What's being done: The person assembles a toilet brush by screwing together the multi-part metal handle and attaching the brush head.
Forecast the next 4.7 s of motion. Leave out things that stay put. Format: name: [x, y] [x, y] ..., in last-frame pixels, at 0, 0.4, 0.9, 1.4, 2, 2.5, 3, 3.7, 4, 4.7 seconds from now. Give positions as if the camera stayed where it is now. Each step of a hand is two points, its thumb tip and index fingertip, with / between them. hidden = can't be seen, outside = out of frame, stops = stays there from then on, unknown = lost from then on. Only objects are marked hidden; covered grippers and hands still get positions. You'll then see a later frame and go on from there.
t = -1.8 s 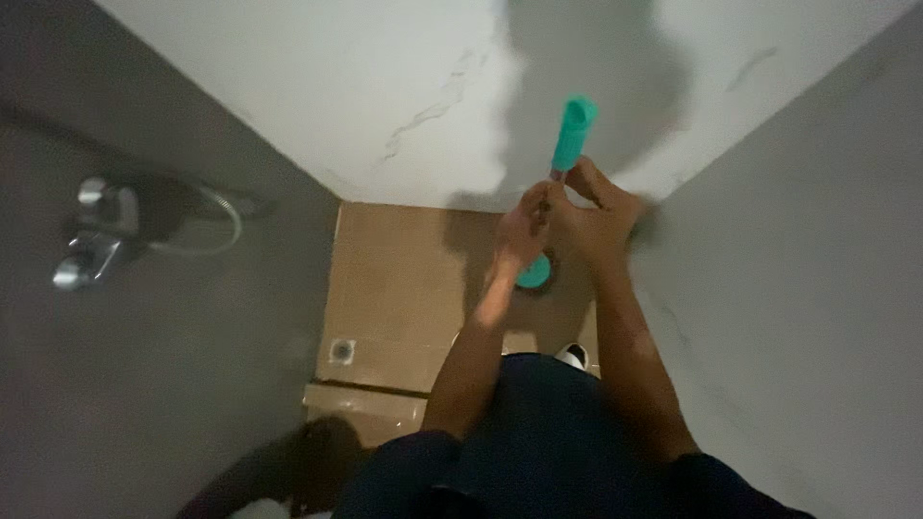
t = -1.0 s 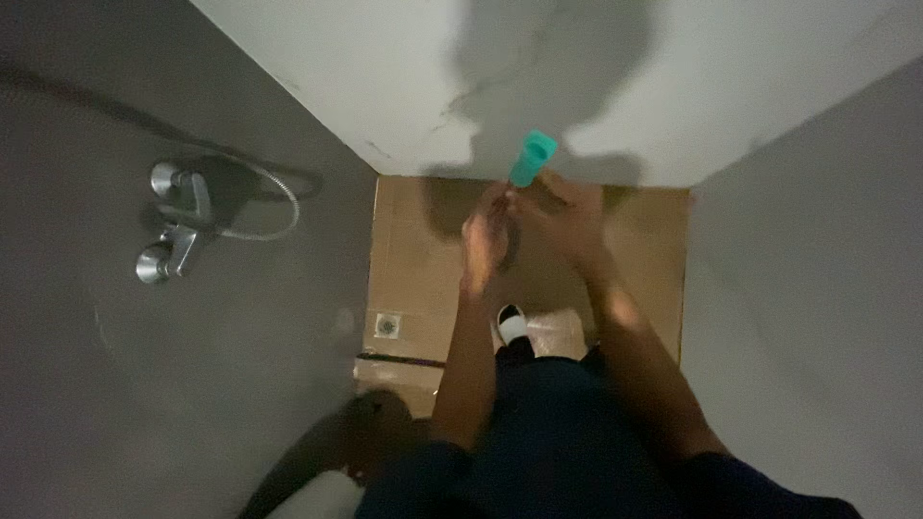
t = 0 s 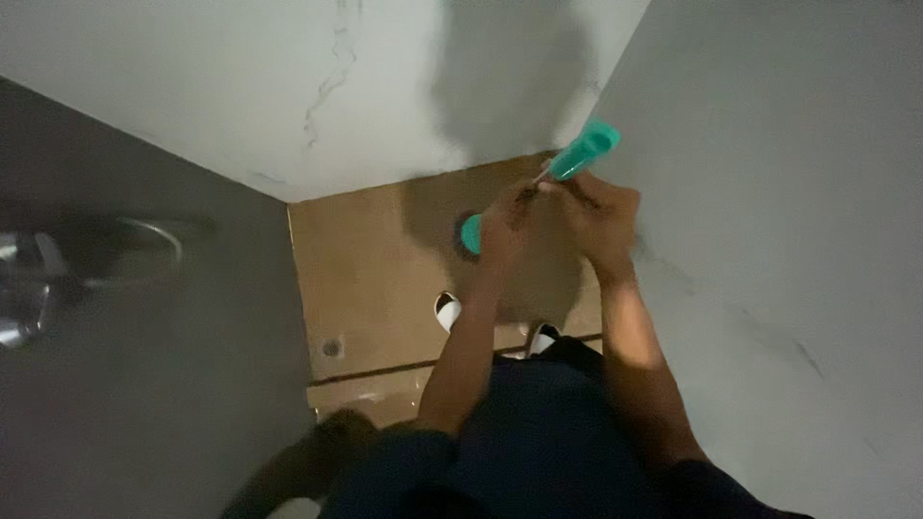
teal scrub brush with long metal handle: [541, 179] [624, 201] [584, 223] [435, 249] [360, 279] [468, 235] [617, 206] [525, 222] [437, 241] [401, 271]
left hand: [529, 202]/[533, 184] [606, 211]/[608, 216] [572, 238]/[567, 221] [438, 256]/[433, 250] [369, 284]/[366, 274] [465, 243]/[465, 230] [598, 214]/[597, 204] [522, 241]/[519, 224] [449, 263]/[443, 245] [405, 282]/[395, 266]
right hand: [546, 184]/[550, 164] [638, 202]/[650, 188] [578, 228]/[600, 201] [414, 260]/[426, 238] [349, 293]/[351, 270] [470, 238]/[475, 222] [629, 200]/[638, 187] [518, 219]/[528, 190] [411, 245]/[418, 216] [399, 274]/[398, 251]

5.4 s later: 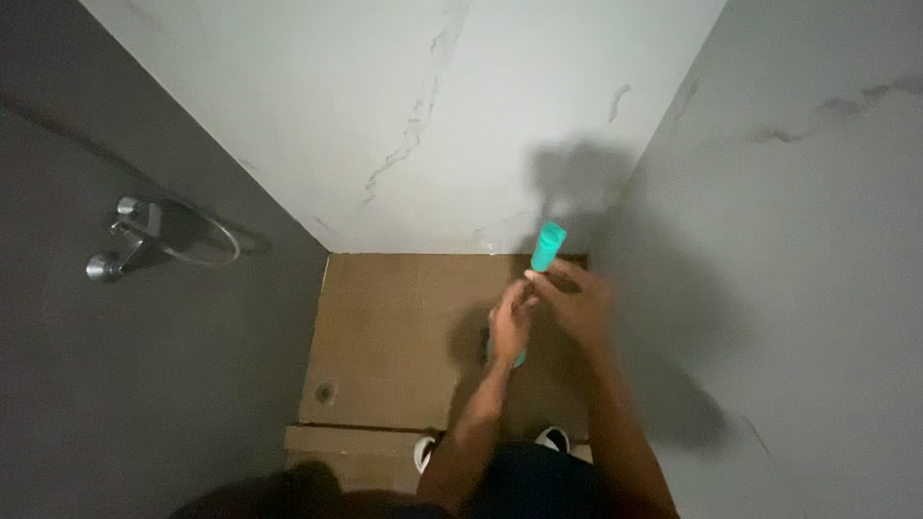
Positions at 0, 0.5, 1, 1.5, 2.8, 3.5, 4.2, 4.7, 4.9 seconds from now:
teal scrub brush with long metal handle: [531, 285] [498, 310] [384, 354] [415, 346] [494, 368] [365, 360] [489, 342] [610, 346] [585, 352]
left hand: [527, 301]/[526, 277] [501, 323]/[501, 305] [406, 356]/[403, 337] [423, 354]/[417, 338] [486, 370]/[492, 348] [375, 365]/[373, 357] [487, 352]/[484, 334] [594, 357]/[599, 335] [584, 360]/[586, 339]
right hand: [531, 276]/[538, 260] [479, 300]/[496, 284] [352, 352]/[364, 330] [410, 345]/[410, 334] [485, 365]/[497, 347] [357, 369]/[366, 340] [496, 350]/[498, 329] [613, 348]/[619, 328] [586, 353]/[601, 331]

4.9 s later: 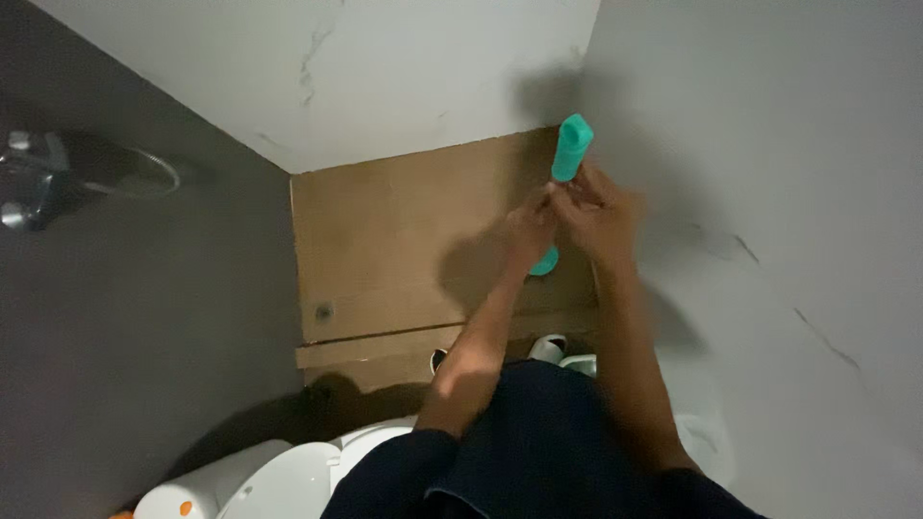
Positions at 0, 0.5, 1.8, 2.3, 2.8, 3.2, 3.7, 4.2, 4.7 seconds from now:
teal scrub brush with long metal handle: [558, 192] [440, 218] [552, 190] [568, 202] [442, 215] [352, 243] [385, 228] [520, 188] [587, 186]
left hand: [559, 203]/[558, 181] [452, 224]/[445, 208] [552, 213]/[553, 185] [567, 225]/[573, 196] [451, 238]/[448, 211] [367, 262]/[356, 238] [395, 242]/[388, 225] [513, 209]/[515, 189] [579, 205]/[583, 186]
right hand: [557, 189]/[571, 161] [421, 218]/[432, 178] [556, 179]/[567, 159] [562, 192]/[578, 166] [423, 208]/[432, 176] [336, 239]/[336, 213] [377, 221]/[376, 201] [521, 186]/[535, 154] [583, 170]/[612, 138]

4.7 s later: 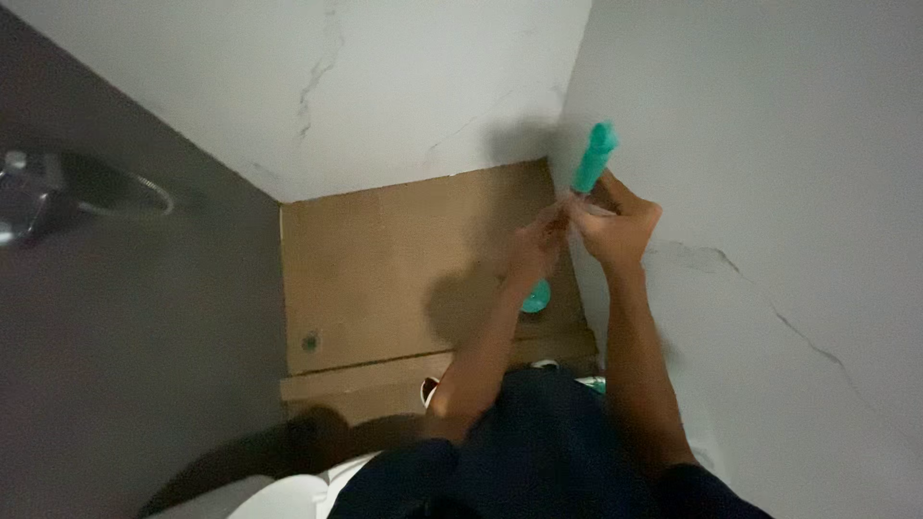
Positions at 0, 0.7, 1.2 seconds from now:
teal scrub brush with long metal handle: [571, 206] [401, 236] [343, 269]
left hand: [563, 225]/[567, 207] [412, 261]/[403, 234] [355, 278]/[343, 258]
right hand: [567, 189]/[592, 160] [382, 224]/[386, 201] [329, 262]/[336, 258]

